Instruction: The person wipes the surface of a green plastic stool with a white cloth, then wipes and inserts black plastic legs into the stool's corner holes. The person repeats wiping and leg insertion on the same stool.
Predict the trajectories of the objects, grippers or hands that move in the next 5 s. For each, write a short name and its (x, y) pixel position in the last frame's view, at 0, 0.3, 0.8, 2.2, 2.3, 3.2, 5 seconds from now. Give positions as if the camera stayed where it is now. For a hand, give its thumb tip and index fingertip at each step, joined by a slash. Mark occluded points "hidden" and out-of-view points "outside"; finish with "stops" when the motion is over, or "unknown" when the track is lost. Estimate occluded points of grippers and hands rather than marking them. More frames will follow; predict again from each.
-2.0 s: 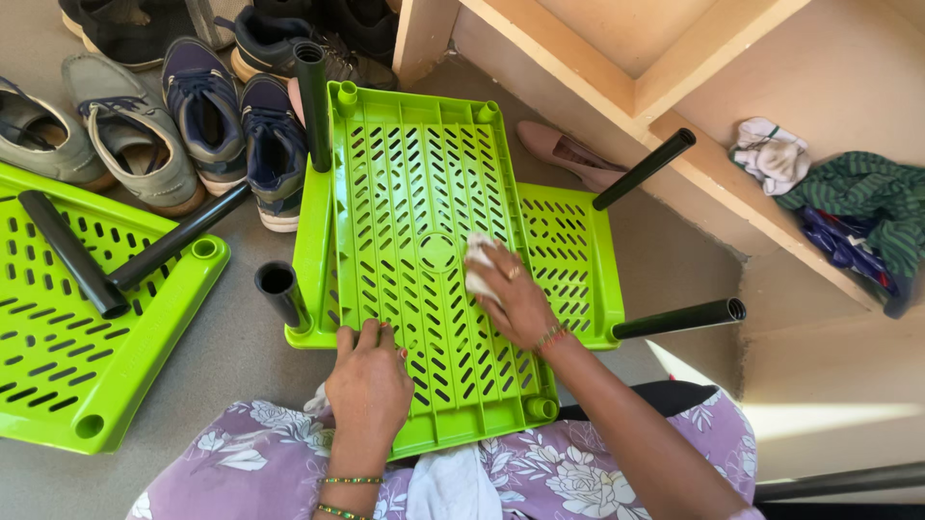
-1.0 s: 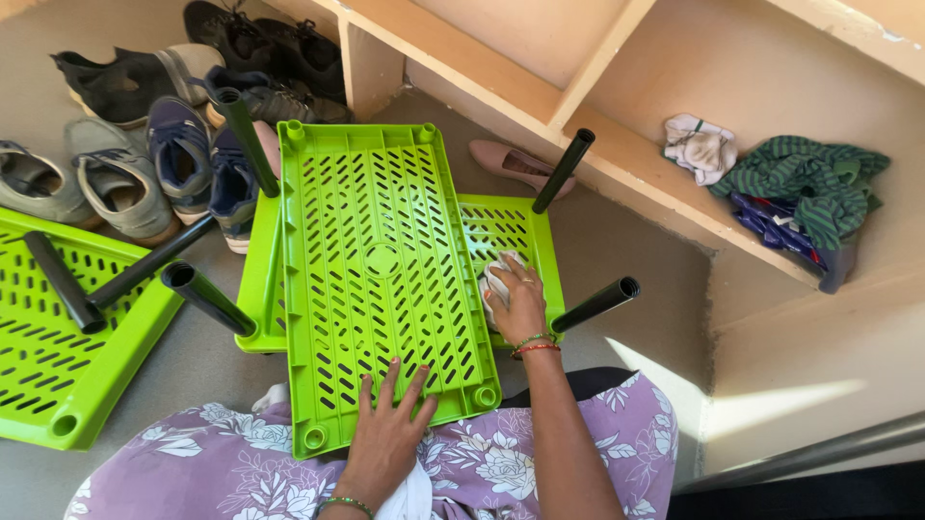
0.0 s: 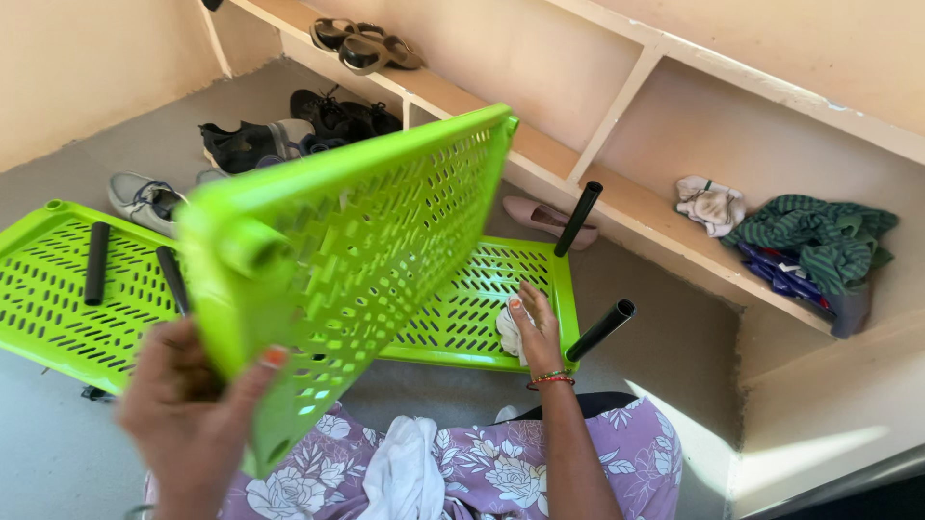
green perforated plastic shelf: (369, 260) (336, 281) (407, 224) (455, 186) (454, 186) (455, 189) (431, 192)
left hand: (265, 352)/(221, 324) (37, 316)/(42, 296) (21, 202)/(91, 203) (240, 224)/(240, 185) (242, 226)/(242, 187) (259, 234)/(255, 203) (237, 231)/(251, 228)
right hand: (515, 303)/(522, 284) (539, 297)/(556, 267) (663, 262)/(635, 239) (645, 216)/(638, 209) (644, 218)/(637, 211) (631, 228)/(622, 216) (627, 257)/(624, 231)

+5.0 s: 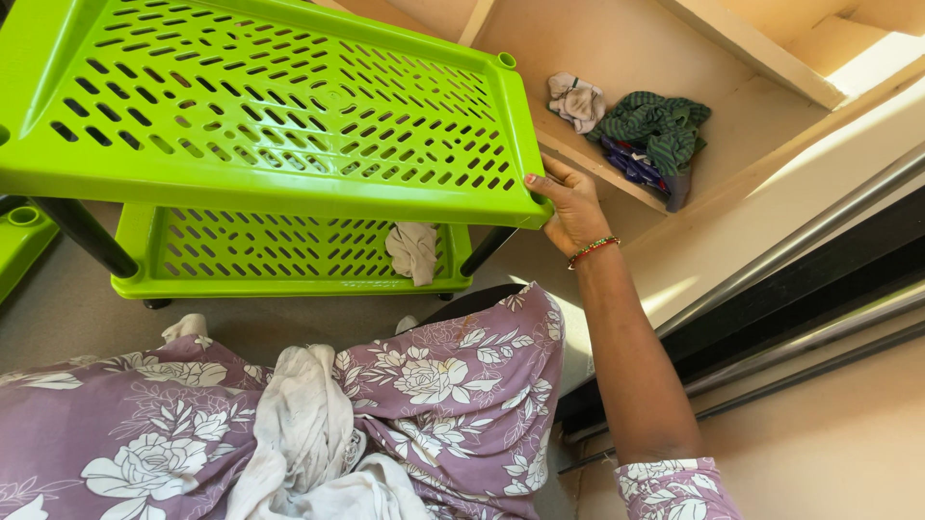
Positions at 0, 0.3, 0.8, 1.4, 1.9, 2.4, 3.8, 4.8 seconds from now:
green perforated plastic shelf: (311, 104) (332, 116) (337, 121) (337, 116) (328, 115) (297, 124) (274, 131) (247, 133)
green rack base with black legs: (296, 248) (296, 248) (296, 248) (296, 248) (308, 246) (281, 258) (245, 264) (245, 276)
left hand: (14, 153)/(41, 150) (15, 122)/(40, 152) (73, 123)/(7, 126) (86, 102)/outside (32, 177)/(84, 206) outside/(23, 207) (439, 311)/(440, 290) (484, 359)/(453, 340)
right hand: (530, 180)/(525, 154) (532, 182)/(530, 161) (517, 167)/(570, 135) (503, 167)/(555, 119) (516, 225)/(489, 222) (473, 253)/(450, 269) (488, 145)/(471, 146) (486, 160)/(463, 158)

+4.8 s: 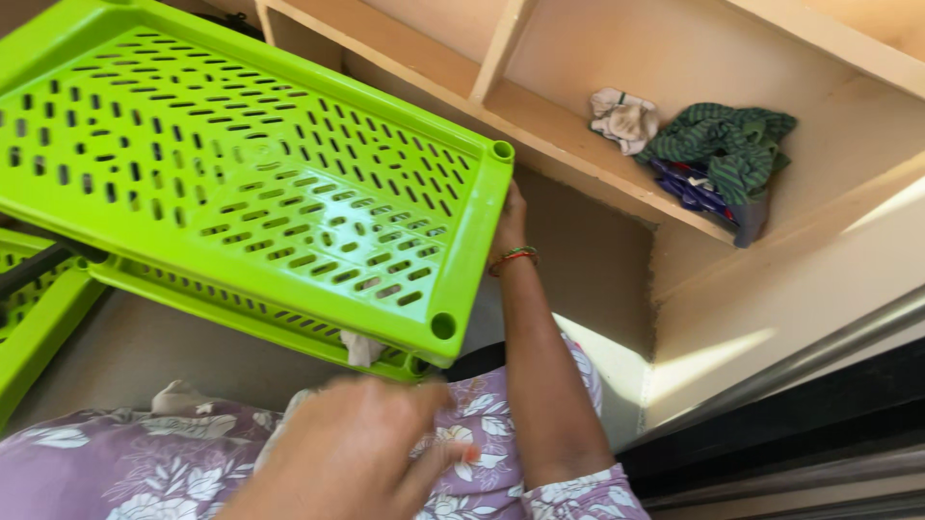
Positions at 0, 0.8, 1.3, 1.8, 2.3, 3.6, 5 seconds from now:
green perforated plastic shelf: (253, 166) (318, 182) (334, 188) (348, 192) (369, 198) (325, 190) (311, 150)
green rack base with black legs: (253, 311) (455, 291) (460, 302) (462, 295) (467, 297) (462, 306) (298, 288)
left hand: (459, 438)/(428, 408) (511, 156)/(497, 141) (506, 159)/(497, 145) (503, 157)/(491, 148) (502, 157)/(494, 145) (555, 170)/(530, 103) (95, 214)/(66, 185)
right hand: (507, 177)/(482, 175) (474, 188)/(486, 162) (474, 191)/(480, 172) (474, 195)/(481, 173) (475, 197)/(483, 171) (500, 194)/(494, 182) (504, 271)/(527, 232)

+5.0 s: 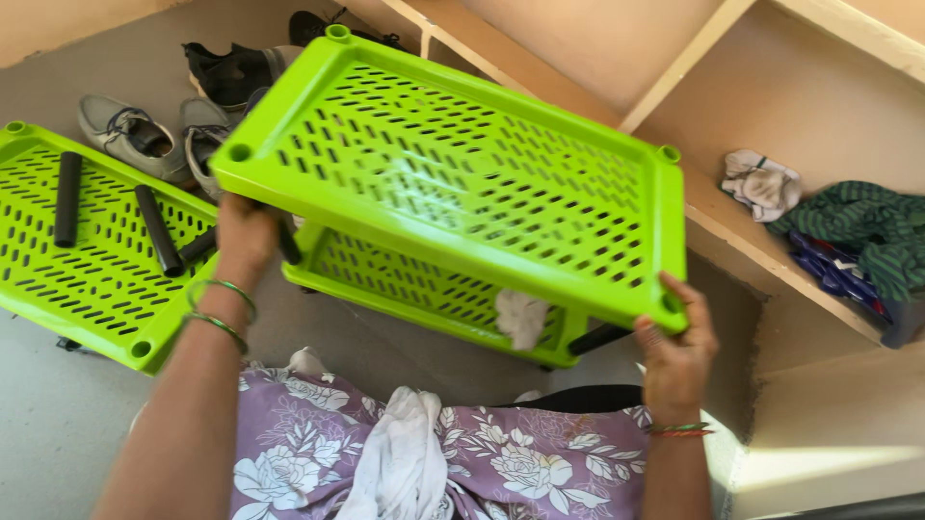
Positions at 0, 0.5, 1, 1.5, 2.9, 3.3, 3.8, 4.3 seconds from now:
green perforated plastic shelf: (477, 173) (528, 202) (530, 203) (502, 214) (491, 206) (502, 197) (561, 190) (524, 193)
green rack base with black legs: (426, 289) (468, 342) (371, 285) (369, 274) (385, 274) (386, 274) (392, 282) (458, 335)
left hand: (282, 199)/(267, 172) (349, 337)/(334, 312) (296, 229)/(296, 209) (318, 190)/(292, 157) (328, 198)/(312, 165) (331, 206)/(312, 166) (351, 235)/(335, 191) (361, 337)/(347, 305)
right hand: (639, 311)/(666, 278) (665, 236)/(684, 220) (298, 152)/(307, 99) (300, 128)/(320, 137) (210, 107)/(230, 71) (170, 188)/(211, 97) (253, 300)/(274, 168) (404, 229)/(435, 172)

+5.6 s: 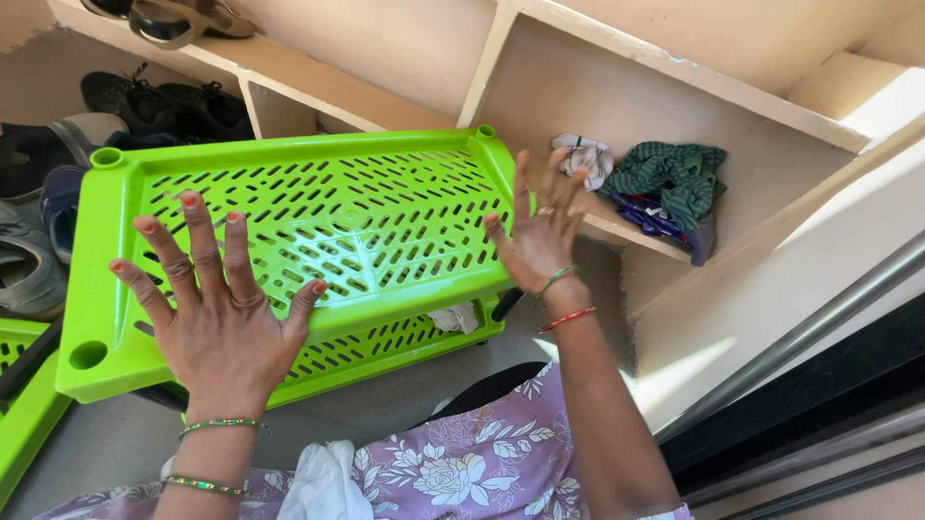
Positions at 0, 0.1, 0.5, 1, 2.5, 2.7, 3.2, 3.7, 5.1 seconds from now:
white wiping cloth: (455, 318) (455, 318) (455, 318) (455, 318) (460, 347) (407, 347) (353, 350) (291, 353) (463, 234)
left hand: (320, 283)/(232, 208) (321, 287)/(232, 209) (272, 278)/(161, 187) (175, 237)/(74, 162) (279, 421)/(263, 378) (267, 413)/(251, 366) (255, 413)/(225, 367) (255, 406)/(229, 368) (215, 302)/(166, 267)
right hand: (483, 218)/(527, 157) (492, 208)/(532, 153) (481, 242)/(517, 198) (450, 190)/(488, 137) (413, 333)/(413, 314) (364, 345)/(364, 328) (326, 328)/(307, 306) (304, 365)/(308, 324) (435, 271)/(449, 228)

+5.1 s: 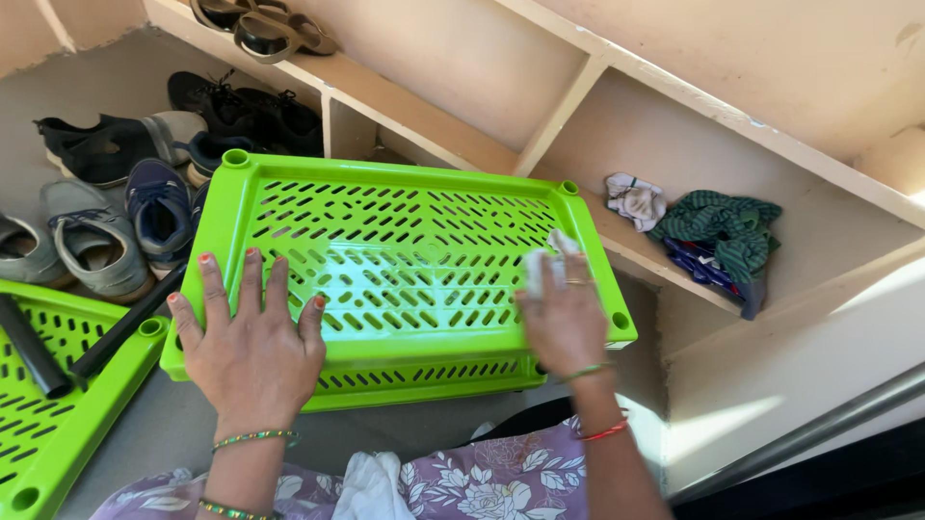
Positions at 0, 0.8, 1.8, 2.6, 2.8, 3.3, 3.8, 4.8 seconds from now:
white wiping cloth: (549, 263) (525, 203) (270, 168) (512, 193) (452, 230) (548, 233) (530, 237) (453, 241)
left hand: (318, 301)/(279, 265) (319, 304)/(277, 266) (297, 313)/(255, 265) (322, 301)/(244, 260) (323, 289)/(249, 254) (319, 279)/(288, 255) (296, 267)/(276, 253) (354, 278)/(292, 234)
right hand: (512, 294)/(528, 255) (480, 216)/(520, 189) (268, 186)/(275, 151) (512, 218)/(520, 178) (435, 262)/(428, 227) (525, 262)/(522, 231) (500, 269)/(496, 240) (449, 284)/(445, 246)

